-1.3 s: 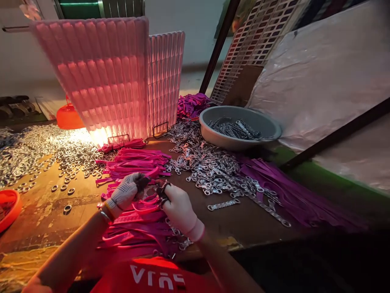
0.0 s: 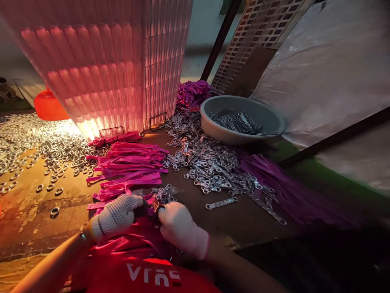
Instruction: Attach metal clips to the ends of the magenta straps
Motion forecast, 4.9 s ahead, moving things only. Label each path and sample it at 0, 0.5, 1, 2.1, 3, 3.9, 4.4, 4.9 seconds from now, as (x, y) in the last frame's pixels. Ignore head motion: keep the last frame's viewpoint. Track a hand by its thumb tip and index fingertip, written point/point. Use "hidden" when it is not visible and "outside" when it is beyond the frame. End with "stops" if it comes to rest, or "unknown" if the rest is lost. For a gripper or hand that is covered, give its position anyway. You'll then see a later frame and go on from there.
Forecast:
silver metal clip: hidden (176, 162) hidden (146, 205) (149, 196) (151, 204) (160, 203) (168, 195)
left hand: (136, 211)/(145, 213) (125, 181)/(136, 192) (138, 195)/(145, 194) (137, 204)/(142, 210) (137, 205)/(137, 195) (146, 215)/(144, 217) (156, 195)/(153, 201) (168, 182)/(163, 183)
right hand: (164, 215)/(162, 218) (178, 164)/(176, 163) unknown

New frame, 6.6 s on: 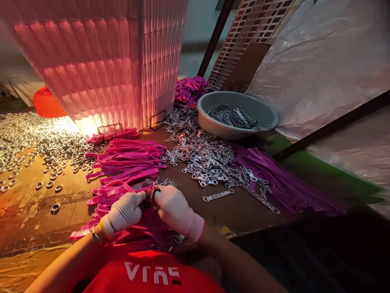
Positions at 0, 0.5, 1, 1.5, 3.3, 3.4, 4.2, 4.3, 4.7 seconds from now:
magenta strap: hidden hidden hidden hidden (134, 177) (127, 183) (122, 194) (120, 198) (133, 212)
silver metal clip: (152, 194) (157, 193) (160, 191) hidden hidden hidden hidden hidden hidden
silver metal clip: hidden hidden hidden (175, 161) (170, 187) (164, 186) (158, 193) (155, 196) (162, 204)
left hand: (146, 207)/(149, 207) (146, 204)/(145, 214) (110, 189)/(111, 185) (142, 198)/(146, 194) (158, 178)/(158, 181) (153, 182)/(154, 187) (149, 206)/(149, 213) (151, 209)/(149, 217) (128, 204)/(127, 210)
right hand: (160, 201)/(155, 200) (158, 207)/(158, 210) (178, 191)/(173, 189) (180, 166)/(178, 168) (178, 199)/(166, 186) (174, 198)/(161, 188) (168, 213)/(159, 209) (166, 215)/(159, 213) (170, 216)/(166, 214)

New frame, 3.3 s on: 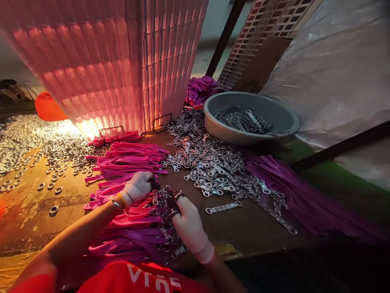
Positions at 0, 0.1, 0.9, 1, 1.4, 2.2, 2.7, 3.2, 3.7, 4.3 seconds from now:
magenta strap: (131, 183) (122, 190) (116, 201) (114, 205) (126, 222) hidden hidden hidden hidden hidden
silver metal clip: (168, 196) (161, 195) (153, 202) (151, 205) (158, 214) hidden hidden hidden hidden hidden
silver metal clip: hidden hidden hidden hidden hidden (173, 164) (145, 202) (144, 218) (146, 219) (161, 202)
left hand: (155, 185)/(156, 188) (150, 190)/(150, 196) (143, 217)/(143, 223) (144, 220)/(142, 227) (121, 213)/(119, 219) (141, 203)/(145, 196) (140, 223)/(147, 198) (137, 238)/(149, 213) (139, 222)/(138, 230) (150, 190)/(150, 192)
right hand: (175, 209)/(163, 194) (170, 209)/(158, 196) (163, 224)/(155, 219) (161, 227)/(154, 223) (165, 228)/(162, 225) (178, 167)/(177, 166) (146, 219)/(132, 205) (145, 221)/(141, 209) (150, 227)/(140, 212) (164, 215)/(154, 207)

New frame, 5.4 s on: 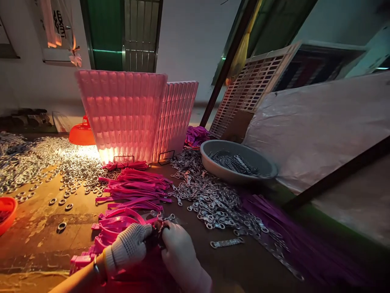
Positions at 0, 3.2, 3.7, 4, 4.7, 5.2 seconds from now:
silver metal clip: hidden hidden (164, 225) (156, 236) (164, 220) (167, 223)
left hand: (159, 242)/(158, 246) (145, 222)/(144, 230) (151, 234)/(147, 248) (151, 234)/(145, 247) (158, 212)/(156, 218) (159, 195)/(161, 194)
right hand: (169, 242)/(159, 235) (181, 222)/(181, 217) (166, 233)/(158, 223) (162, 249)/(147, 239) (163, 229)/(159, 236) (173, 240)/(164, 235)

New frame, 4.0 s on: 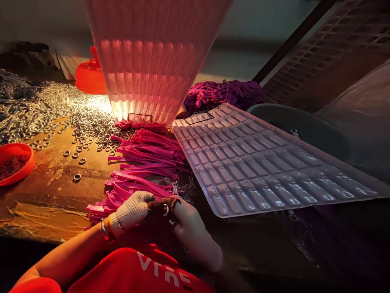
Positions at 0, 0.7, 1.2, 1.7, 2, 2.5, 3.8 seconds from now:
magenta strap: hidden hidden (154, 157) (130, 185) (137, 177) (134, 179) (147, 181)
silver metal clip: (169, 205) (180, 191) (182, 192) (164, 191) (168, 197) (162, 203) (177, 188)
left hand: (165, 204)/(156, 213) (174, 182)/(171, 187) (174, 161)/(177, 161) (162, 185)/(155, 196) (159, 204)/(160, 207) unknown
right hand: (174, 217)/(159, 206) (177, 198)/(172, 203) (186, 209)/(177, 202) (175, 202)/(168, 202) (177, 210)/(170, 207) (170, 217)/(165, 215) (218, 218)/(216, 207)

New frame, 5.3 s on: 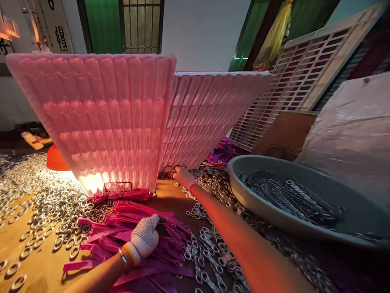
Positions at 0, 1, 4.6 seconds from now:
translucent ribbed plastic tray with wire stand: (207, 116) (195, 120) (180, 120)
right hand: (167, 170)/(170, 170) (169, 191)/(172, 189) (161, 191)/(162, 187)

